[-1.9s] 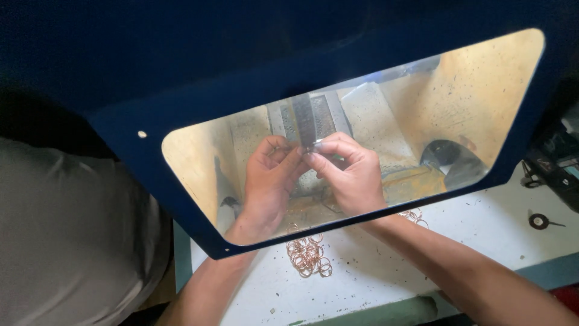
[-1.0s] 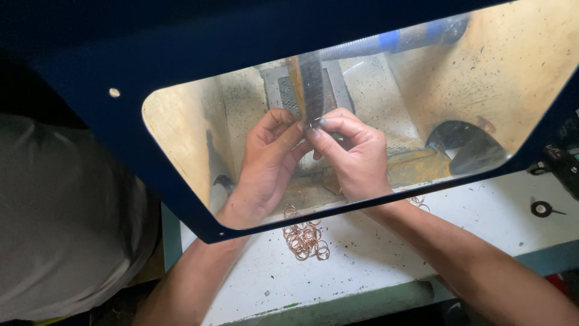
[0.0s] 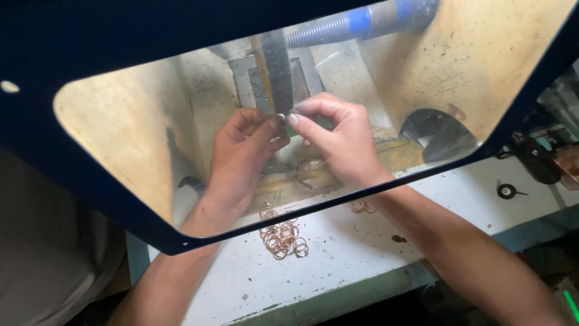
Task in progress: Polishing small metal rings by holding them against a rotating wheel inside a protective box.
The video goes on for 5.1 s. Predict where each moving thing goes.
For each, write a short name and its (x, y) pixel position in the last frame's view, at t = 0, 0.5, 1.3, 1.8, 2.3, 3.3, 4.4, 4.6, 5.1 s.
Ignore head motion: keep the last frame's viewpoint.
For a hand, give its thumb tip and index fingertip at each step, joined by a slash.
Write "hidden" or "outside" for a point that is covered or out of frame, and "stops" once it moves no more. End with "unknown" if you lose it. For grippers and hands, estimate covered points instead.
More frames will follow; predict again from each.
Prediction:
small metal ring: hidden hidden hidden hidden hidden (289, 123) (272, 119) (269, 118) (278, 120)
left hand: (277, 123)/(265, 121) (275, 126)/(259, 124) (227, 110)/(233, 110) (217, 109)/(230, 112) (226, 93)/(245, 96) (292, 139)/(279, 122) (268, 116)/(254, 111) (265, 117)/(250, 109) (277, 126)/(263, 110)
right hand: (291, 119)/(291, 114) (346, 193)/(337, 201) (331, 120)/(328, 118) (300, 197)/(294, 186) (290, 216)/(294, 209) (297, 123)/(300, 114) (270, 117)/(271, 118) (266, 115)/(269, 116) (279, 121)/(278, 121)

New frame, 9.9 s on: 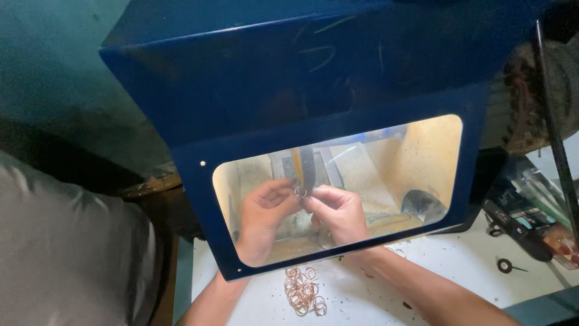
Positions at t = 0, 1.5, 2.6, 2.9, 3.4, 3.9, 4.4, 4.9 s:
small metal ring: (300, 192) (305, 197) (305, 198) (306, 197) (302, 194) (282, 192) stops
green polishing compound bar: hidden hidden hidden hidden (345, 189) (320, 200) (319, 202) (315, 197)
left hand: (302, 196)/(295, 182) (302, 199)/(298, 195) (307, 202)/(302, 190) (304, 201)/(307, 196) (298, 197)/(300, 195) (282, 192)/(283, 196) (279, 191)/(281, 194) (280, 192)/(281, 191)
right hand: (304, 200)/(301, 193) (310, 200)/(306, 194) (304, 202)/(310, 193) (307, 200)/(309, 197) (310, 199)/(305, 199) (328, 196)/(322, 190) (326, 211)/(324, 195) (316, 201)/(317, 184)

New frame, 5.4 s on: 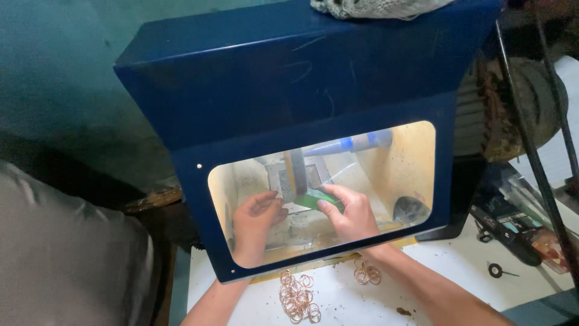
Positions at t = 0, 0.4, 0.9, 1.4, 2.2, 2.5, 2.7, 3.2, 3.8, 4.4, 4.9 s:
small metal ring: (279, 197) (285, 200) (295, 200) (300, 199) (295, 203) (301, 208) (300, 205) stops
green polishing compound bar: (317, 201) (312, 220) hidden hidden hidden (303, 221) (303, 221) (303, 221) (303, 221) (303, 221) hidden
left hand: (282, 201)/(277, 193) (289, 204)/(281, 197) (295, 202)/(286, 196) (301, 203)/(294, 196) (295, 200)/(286, 189) (304, 214)/(296, 199) (302, 206)/(298, 200) (294, 201)/(287, 188) (298, 201)/(292, 196) stops
right hand: (320, 201)/(319, 188) (322, 219)/(319, 210) (300, 215)/(290, 203) (299, 222)/(293, 198) (299, 216)/(292, 198) (300, 214)/(297, 209) (305, 208)/(300, 203) (297, 207)/(292, 200) (305, 201)/(297, 200) (305, 200)/(298, 199) (303, 206)/(298, 203)

